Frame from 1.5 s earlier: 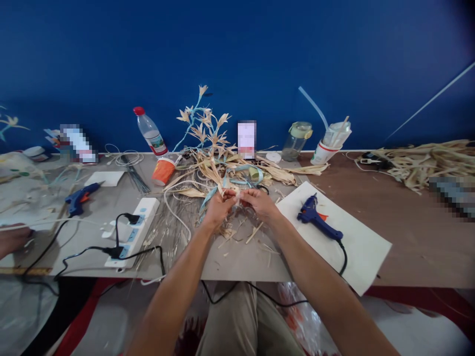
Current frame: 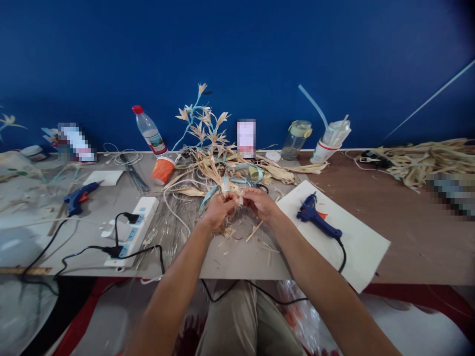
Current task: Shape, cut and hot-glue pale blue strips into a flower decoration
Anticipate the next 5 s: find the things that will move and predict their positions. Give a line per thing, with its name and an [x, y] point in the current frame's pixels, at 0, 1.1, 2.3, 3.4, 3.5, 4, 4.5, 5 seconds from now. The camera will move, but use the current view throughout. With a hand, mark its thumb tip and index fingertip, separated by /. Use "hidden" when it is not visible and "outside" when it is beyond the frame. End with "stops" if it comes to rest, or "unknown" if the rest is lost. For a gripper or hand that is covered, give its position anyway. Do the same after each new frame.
right hand: [241, 195]/[244, 199] [239, 197]/[242, 200] [239, 194]/[242, 198] [243, 198]/[242, 200] [243, 196]/[243, 199] [247, 194]/[247, 197] [248, 186]/[249, 188] [244, 187]/[244, 190]

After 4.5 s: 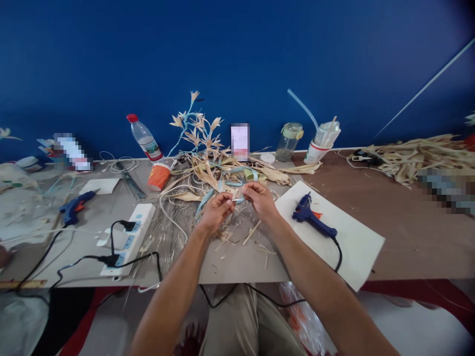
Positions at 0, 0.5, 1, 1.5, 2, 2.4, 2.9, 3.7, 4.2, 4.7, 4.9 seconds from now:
small pale strip flower piece: [237, 199] [237, 199] [236, 196] [235, 197] [224, 196] [222, 193] [220, 194] stops
dark blue hot glue gun: [312, 217] [312, 217] [312, 217] [312, 217] [312, 217] [312, 217] [312, 217] [312, 217] [309, 216] [306, 202] [304, 195]
white rectangular board: [328, 232] [328, 232] [328, 232] [328, 232] [328, 232] [328, 232] [328, 232] [328, 232] [328, 232] [312, 226] [306, 224]
left hand: [235, 202]/[233, 199] [236, 201]/[233, 196] [234, 200]/[232, 196] [233, 200]/[230, 198] [227, 195]/[224, 194] [224, 194]/[221, 194] stops
right hand: [243, 189]/[243, 191] [239, 191]/[239, 193] [239, 191]/[240, 193] [239, 191]/[240, 194] [249, 185]/[248, 187] [248, 188]/[245, 187] [260, 185]/[258, 182] [300, 209]/[301, 201] [313, 224]/[320, 209] unknown

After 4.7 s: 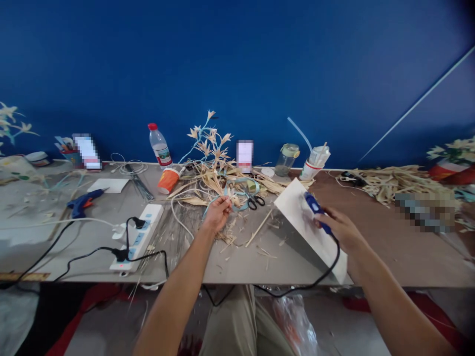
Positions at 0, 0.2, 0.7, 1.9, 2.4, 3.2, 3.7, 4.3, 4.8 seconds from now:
dark blue hot glue gun: [305, 209] [304, 202] [263, 190] [262, 198] [264, 198] [264, 198] [264, 199] [278, 189] [291, 218]

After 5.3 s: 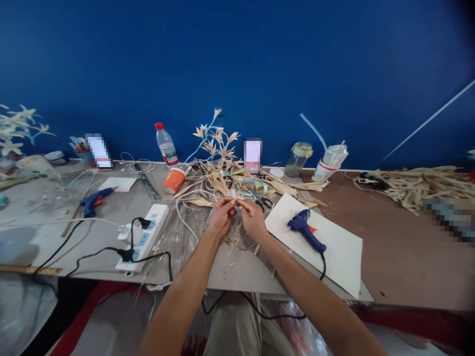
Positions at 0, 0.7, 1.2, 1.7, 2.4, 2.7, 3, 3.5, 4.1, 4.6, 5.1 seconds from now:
small pale strip flower piece: [234, 199] [235, 197] [235, 195] [243, 201] [244, 203] [243, 203] [244, 202] [246, 204] [230, 193] [232, 194] [225, 191]
left hand: [236, 201]/[233, 201] [236, 200]/[233, 200] [235, 200]/[234, 199] [240, 205]/[239, 204] [242, 205]/[241, 204] [241, 204]/[240, 203] [241, 204]/[240, 203] [243, 204]/[240, 203] [232, 197]/[229, 198] [235, 199]/[230, 198] [228, 196]/[222, 196]
right hand: [241, 206]/[233, 201] [238, 212]/[231, 197] [241, 211]/[233, 199] [250, 199]/[246, 200] [249, 201]/[251, 205] [254, 197]/[256, 202] [254, 196]/[251, 202] [256, 199]/[257, 202] [248, 215]/[241, 216] [249, 208]/[243, 206] [261, 197]/[257, 193]

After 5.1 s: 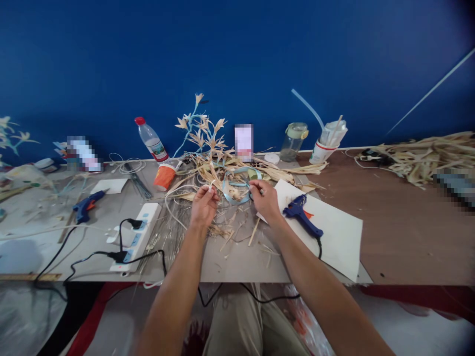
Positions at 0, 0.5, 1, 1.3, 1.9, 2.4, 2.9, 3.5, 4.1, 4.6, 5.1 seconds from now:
small pale strip flower piece: [212, 185] [207, 185] [211, 187] [221, 188] [223, 187] [232, 196] [224, 196] [225, 197] [221, 193] stops
black-handled scissors: [252, 190] [252, 190] [252, 190] [252, 190] [252, 190] [252, 190] [252, 190] [251, 190] [250, 191] [251, 189] [236, 192]
left hand: [215, 190]/[210, 190] [211, 188]/[209, 190] [216, 189]/[213, 190] [222, 191]/[219, 192] [225, 193]/[221, 195] [234, 198]/[232, 194] [230, 194]/[226, 198] [232, 196]/[229, 198] [226, 193]/[223, 196] stops
right hand: [252, 187]/[247, 183] [235, 204]/[228, 200] [242, 195]/[237, 189] [238, 198]/[232, 191] [246, 192]/[242, 191] [244, 194]/[243, 194] [252, 184]/[251, 181] [241, 185]/[241, 190] [254, 196]/[256, 191] [255, 193]/[255, 188] [241, 197]/[234, 191]

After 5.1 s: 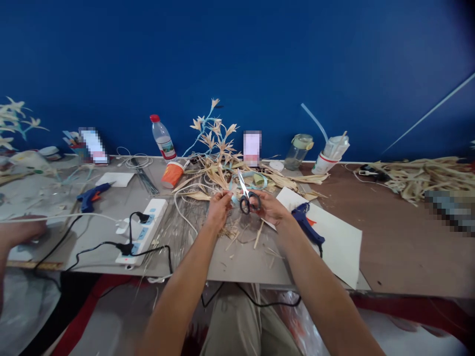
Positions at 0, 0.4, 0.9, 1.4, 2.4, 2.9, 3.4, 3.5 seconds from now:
small pale strip flower piece: [229, 193] [232, 193] [239, 196] [237, 194] [246, 206] [244, 203] stops
black-handled scissors: [246, 193] [254, 186] [258, 184] [267, 182] [259, 186] stops
left hand: [234, 192]/[230, 195] [237, 194]/[234, 198] [242, 197]/[238, 200] [235, 194]/[241, 193] [244, 211]/[244, 210] [241, 206]/[239, 207] stops
right hand: [252, 198]/[243, 192] [251, 192]/[247, 187] [253, 192]/[256, 185] [259, 189]/[262, 183] [255, 200]/[254, 188] stops

